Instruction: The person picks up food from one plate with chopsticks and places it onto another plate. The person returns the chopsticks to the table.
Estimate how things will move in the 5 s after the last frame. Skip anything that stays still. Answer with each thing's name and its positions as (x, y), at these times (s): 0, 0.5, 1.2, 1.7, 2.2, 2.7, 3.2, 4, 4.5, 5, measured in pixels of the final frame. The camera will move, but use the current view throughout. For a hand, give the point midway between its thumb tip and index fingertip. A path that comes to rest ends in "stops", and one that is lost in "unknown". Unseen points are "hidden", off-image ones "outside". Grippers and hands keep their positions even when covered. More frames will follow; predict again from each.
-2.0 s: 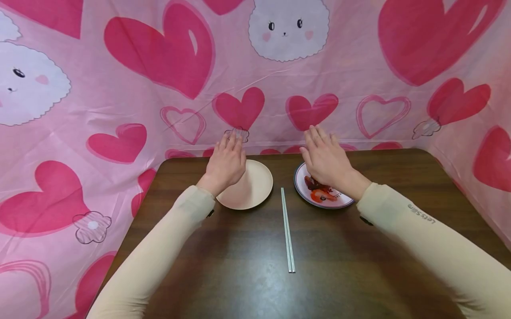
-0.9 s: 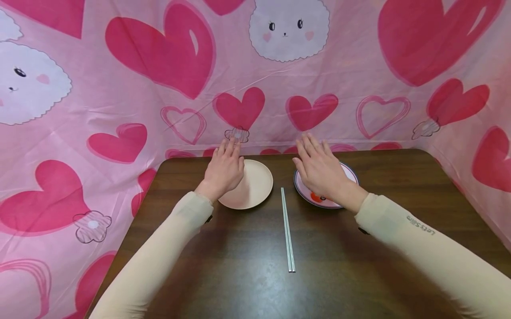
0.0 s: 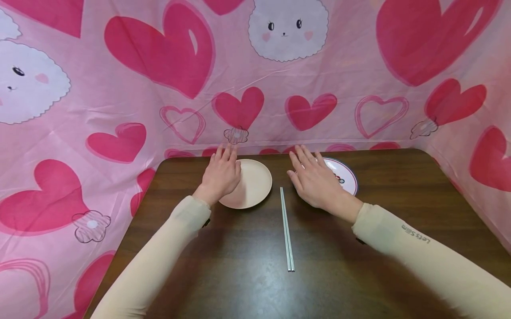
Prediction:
left hand: (237, 154) (235, 156) (229, 160) (218, 170) (213, 173) (212, 176) (214, 181) (216, 187) stops

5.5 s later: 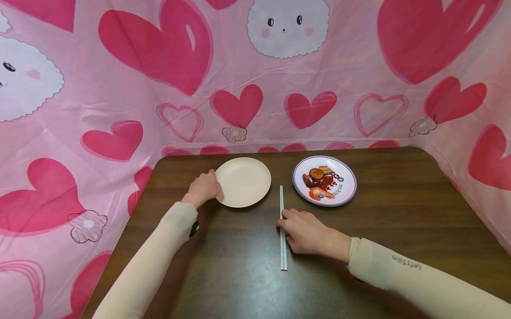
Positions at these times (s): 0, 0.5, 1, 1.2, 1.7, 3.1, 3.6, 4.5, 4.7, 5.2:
pair of pale green chopsticks: (283, 228) (280, 228) (277, 228) (277, 228) (275, 227) (271, 227) stops
right hand: (285, 235) (282, 236) (279, 237) (279, 237) (275, 237) (267, 237) (266, 240) (261, 244) stops

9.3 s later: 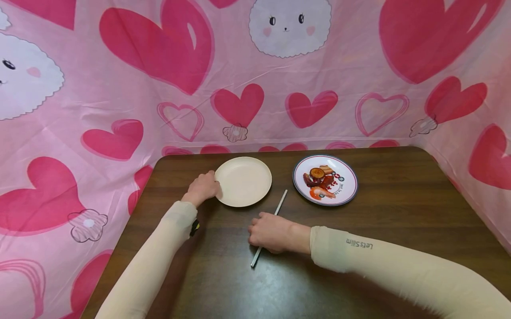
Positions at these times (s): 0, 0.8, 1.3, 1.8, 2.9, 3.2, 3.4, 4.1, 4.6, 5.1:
pair of pale green chopsticks: (270, 229) (263, 233) (263, 231) (265, 226) (269, 218) (270, 218) (271, 216) (279, 210) (284, 206) (292, 202)
right hand: (258, 245) (254, 249) (255, 243) (259, 235) (265, 225) (266, 225) (267, 224) (273, 217) (277, 211) (285, 206)

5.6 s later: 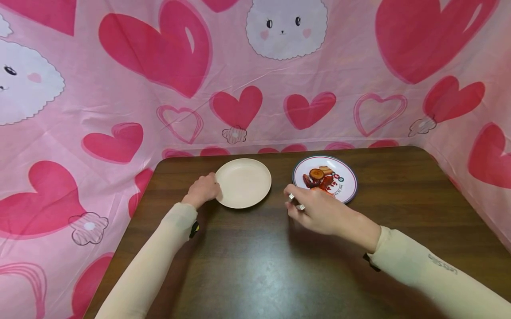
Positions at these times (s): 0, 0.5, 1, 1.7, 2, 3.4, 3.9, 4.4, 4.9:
pair of pale green chopsticks: (295, 203) (297, 202) (299, 202) (304, 201) (304, 201) (307, 203) (312, 211) (313, 212) (308, 211)
right hand: (288, 205) (291, 204) (290, 204) (298, 201) (301, 205) (295, 204) (298, 212) (296, 213) (293, 212)

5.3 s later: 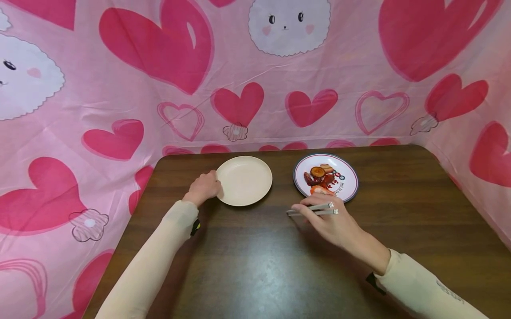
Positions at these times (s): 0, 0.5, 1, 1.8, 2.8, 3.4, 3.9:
pair of pale green chopsticks: (311, 211) (312, 211) (311, 212) (316, 207) (316, 201) (322, 195) (328, 193)
right hand: (297, 213) (297, 215) (296, 218) (300, 206) (308, 195) (316, 188) (322, 185)

